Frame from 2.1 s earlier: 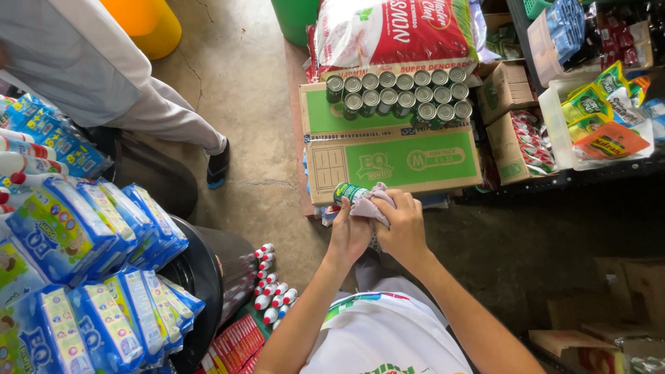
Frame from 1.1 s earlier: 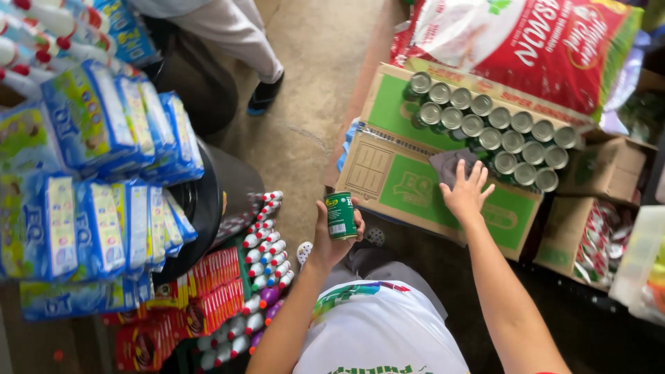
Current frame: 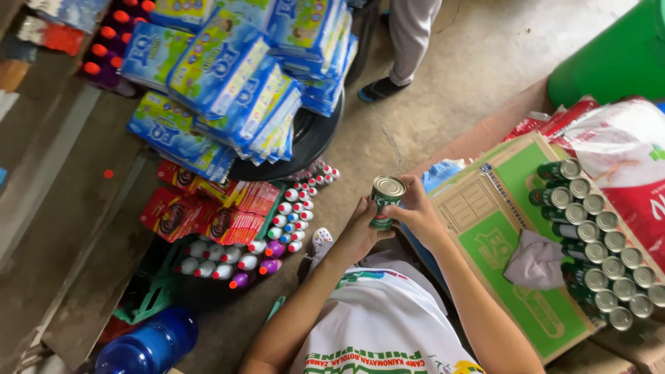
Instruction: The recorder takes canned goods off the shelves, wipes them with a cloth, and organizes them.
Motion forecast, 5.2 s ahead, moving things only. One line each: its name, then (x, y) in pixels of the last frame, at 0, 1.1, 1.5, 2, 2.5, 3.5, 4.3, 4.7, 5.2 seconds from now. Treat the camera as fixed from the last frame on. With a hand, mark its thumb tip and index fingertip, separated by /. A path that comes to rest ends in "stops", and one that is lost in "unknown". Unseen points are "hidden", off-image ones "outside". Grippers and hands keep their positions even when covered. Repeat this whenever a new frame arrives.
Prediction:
green KIM can: (387, 201) (288, 169) (272, 159) (246, 124) (197, 40) outside hidden hidden hidden
left hand: (364, 197)/(387, 198) (261, 165)/(306, 176) (249, 157)/(294, 168) (220, 128)/(266, 121) (163, 72)/(178, 57) (23, 36)/(19, 48) (26, 46)/(21, 58) (30, 48)/(25, 60) (31, 53)/(24, 61)
right hand: (386, 208)/(389, 183) (293, 181)/(293, 150) (274, 170)/(274, 140) (247, 135)/(246, 105) (206, 65)/(196, 30) outside unknown

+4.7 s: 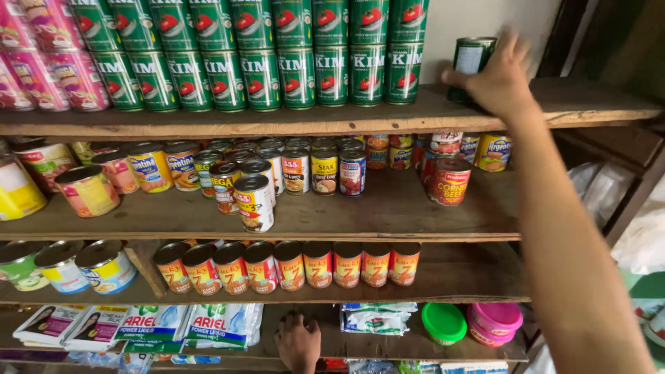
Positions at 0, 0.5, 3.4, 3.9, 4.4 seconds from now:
green KIM can: (403, 73) (400, 74) (418, 80) stops
right hand: (447, 81)/(494, 49) (395, 72)/(432, 34) unknown

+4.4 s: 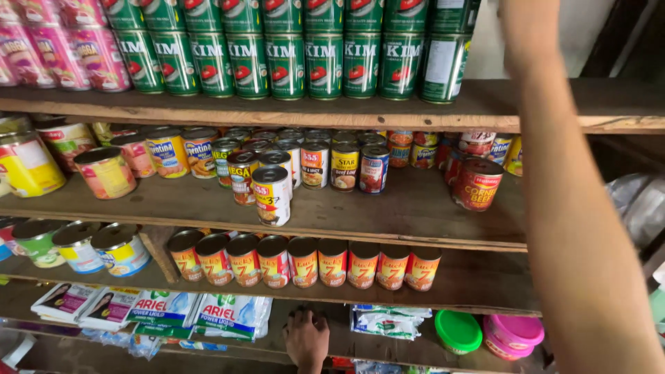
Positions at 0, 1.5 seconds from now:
green KIM can: (445, 68) (415, 68)
right hand: outside (412, 74)/(419, 72)

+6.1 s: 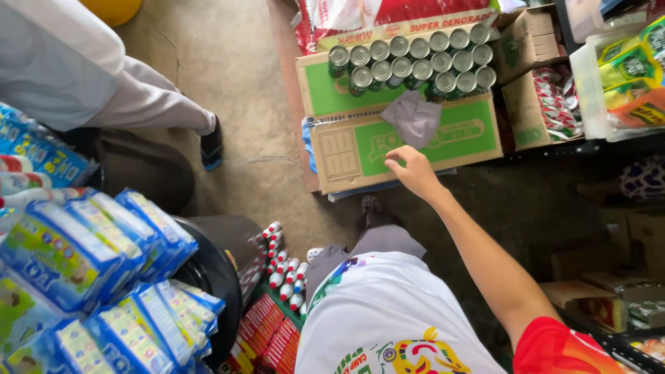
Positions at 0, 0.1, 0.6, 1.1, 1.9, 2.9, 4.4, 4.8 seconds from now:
pale lilac cloth: (412, 116) (412, 116) (405, 120) (404, 118) (277, 213) (248, 253) (236, 266) (244, 260)
green KIM can: (359, 80) (359, 80) (359, 80) (352, 93) hidden hidden hidden (260, 276)
left hand: (128, 314)/(130, 316) (164, 265)/(166, 268) (350, 123)/(338, 111) (359, 107)/(340, 95) (296, 221)/(301, 199) (258, 239)/(273, 223) (245, 249)/(266, 220) (266, 263)/(264, 232)
right hand: (387, 163)/(388, 158) (399, 154)/(400, 148) (393, 158)/(396, 128) (402, 143)/(401, 121) (303, 238)/(283, 211) (265, 283)/(261, 249) (259, 289)/(248, 253) (262, 270)/(251, 241)

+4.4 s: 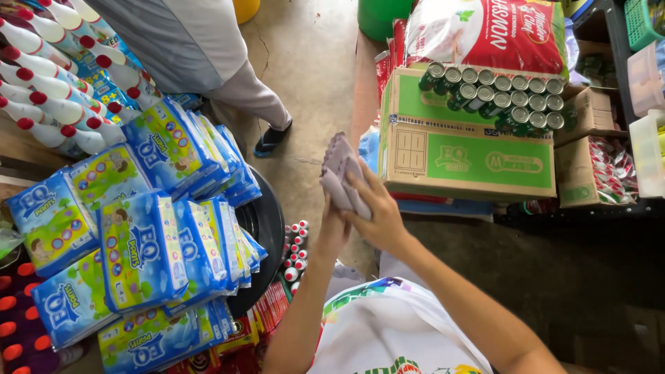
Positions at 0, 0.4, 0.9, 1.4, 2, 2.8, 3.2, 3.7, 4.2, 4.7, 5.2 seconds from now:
pale lilac cloth: (343, 175) (341, 180) (321, 192) (324, 191) (321, 181) (372, 155) (397, 148) (434, 135) (454, 125) (462, 140) (466, 133)
green KIM can: hidden (343, 205) (338, 208) (333, 211) (345, 210) (360, 185) (383, 169) (414, 170) (441, 171) (419, 201) (372, 232)
left hand: (329, 186)/(349, 173) (347, 199)/(346, 179) (340, 200)/(324, 177) (343, 217)/(332, 191) (349, 223)/(340, 193) (381, 196)/(350, 169) (401, 180)/(375, 153) (418, 185)/(413, 164) (444, 175)/(436, 156) (406, 194)/(412, 183) (348, 218)/(375, 204)
right hand: (346, 209)/(353, 169) (353, 194)/(348, 170) (344, 213)/(329, 190) (336, 206)/(332, 183) (346, 176)/(326, 183) (377, 161)/(361, 155) (395, 155)/(382, 155) (415, 162)/(413, 148) (441, 136)/(447, 134) (434, 170)/(438, 142) (387, 225)/(381, 219)

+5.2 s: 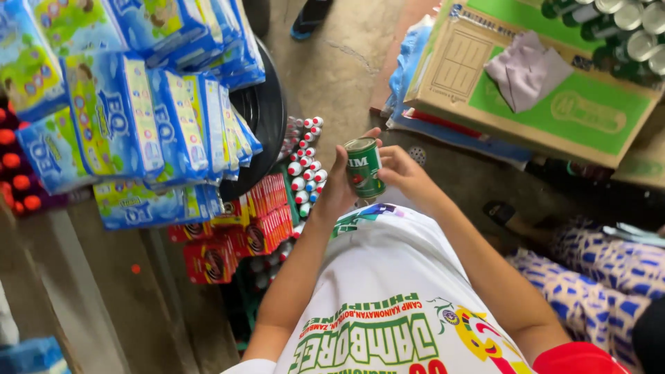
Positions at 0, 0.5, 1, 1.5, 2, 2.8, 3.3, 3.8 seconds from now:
green KIM can: (364, 167) (351, 196) (336, 232) (347, 241) (356, 241) (352, 250) (346, 224) (307, 152)
left hand: (339, 145)/(377, 136) (304, 168)/(345, 160) (311, 246)/(309, 232) (339, 254)/(326, 232) (358, 262)/(338, 235) (344, 264)/(340, 237) (344, 247)/(321, 222) (290, 213)/(266, 187)
right hand: (383, 164)/(380, 155) (356, 207)/(348, 182) (338, 242)/(345, 207) (352, 257)/(360, 223) (359, 258)/(373, 227) (364, 265)/(367, 224) (351, 247)/(344, 209) (314, 175)/(310, 137)

